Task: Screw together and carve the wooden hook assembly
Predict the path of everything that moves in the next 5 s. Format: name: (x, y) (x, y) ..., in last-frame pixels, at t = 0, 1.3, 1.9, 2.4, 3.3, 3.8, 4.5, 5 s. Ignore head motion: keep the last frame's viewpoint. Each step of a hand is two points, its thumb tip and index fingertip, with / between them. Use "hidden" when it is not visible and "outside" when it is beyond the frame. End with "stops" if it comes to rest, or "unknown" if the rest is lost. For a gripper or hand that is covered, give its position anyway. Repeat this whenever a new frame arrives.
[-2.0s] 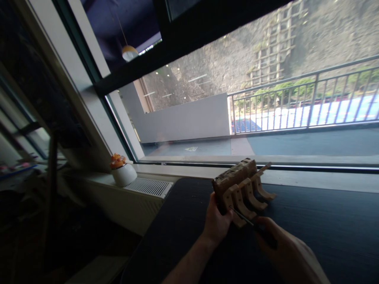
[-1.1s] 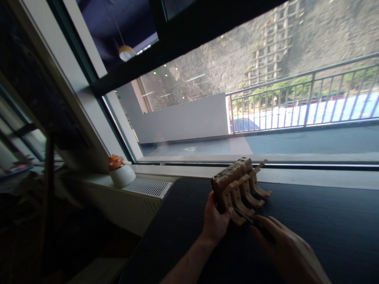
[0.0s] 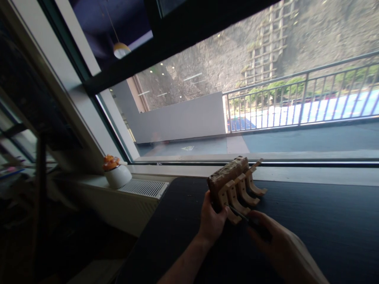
right hand: (252, 226)/(248, 216) (253, 226)/(247, 220) (249, 228)/(245, 218) (248, 225)/(245, 225) (251, 227)/(245, 221) (250, 223)/(246, 224) (254, 227)/(244, 218) (249, 228)/(243, 219)

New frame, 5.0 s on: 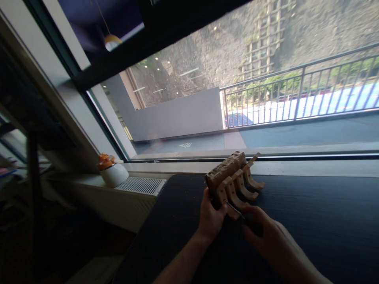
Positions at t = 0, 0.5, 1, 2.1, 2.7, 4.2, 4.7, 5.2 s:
black-handled screwdriver: (244, 216) (244, 215) (245, 213) (246, 215) (245, 215) (245, 212) (231, 203) (246, 201)
right hand: (245, 221)/(240, 212) (247, 217)/(241, 211) (250, 216)/(243, 208) (248, 219)/(243, 210) (248, 219)/(243, 210) (249, 215)/(240, 206) (237, 202)/(227, 197) (246, 201)/(242, 191)

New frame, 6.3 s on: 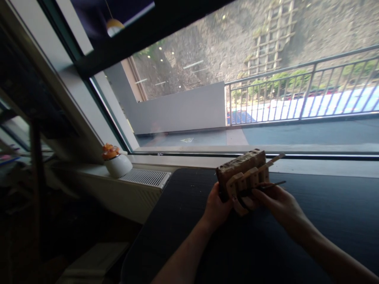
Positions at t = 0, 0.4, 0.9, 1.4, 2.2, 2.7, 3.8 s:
black-handled screwdriver: (266, 186) (264, 196) (261, 208) (253, 212) stops
right hand: (250, 189)/(253, 186) (249, 190)/(248, 186) (268, 216)/(255, 204) (259, 217)/(247, 208) (260, 216)/(248, 208) (260, 218)/(247, 208) (263, 219)/(247, 208)

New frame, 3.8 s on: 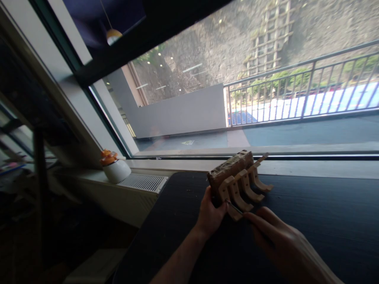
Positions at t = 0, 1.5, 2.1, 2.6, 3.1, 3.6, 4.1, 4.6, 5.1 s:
right hand: (257, 226)/(241, 214) (256, 223)/(244, 213) (258, 225)/(245, 216) (256, 224)/(244, 210) (259, 221)/(250, 213) (261, 222)/(250, 213) (264, 225)/(249, 214) (260, 223)/(249, 213) (265, 225)/(251, 214)

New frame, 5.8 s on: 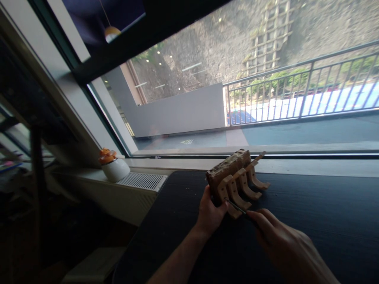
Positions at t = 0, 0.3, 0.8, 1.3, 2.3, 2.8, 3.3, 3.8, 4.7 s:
right hand: (266, 227)/(247, 215) (262, 227)/(247, 218) (263, 224)/(247, 209) (254, 221)/(246, 212) (255, 221)/(246, 209) (265, 223)/(250, 212) (255, 223)/(250, 217) (258, 218)/(249, 210) (259, 219)/(250, 213)

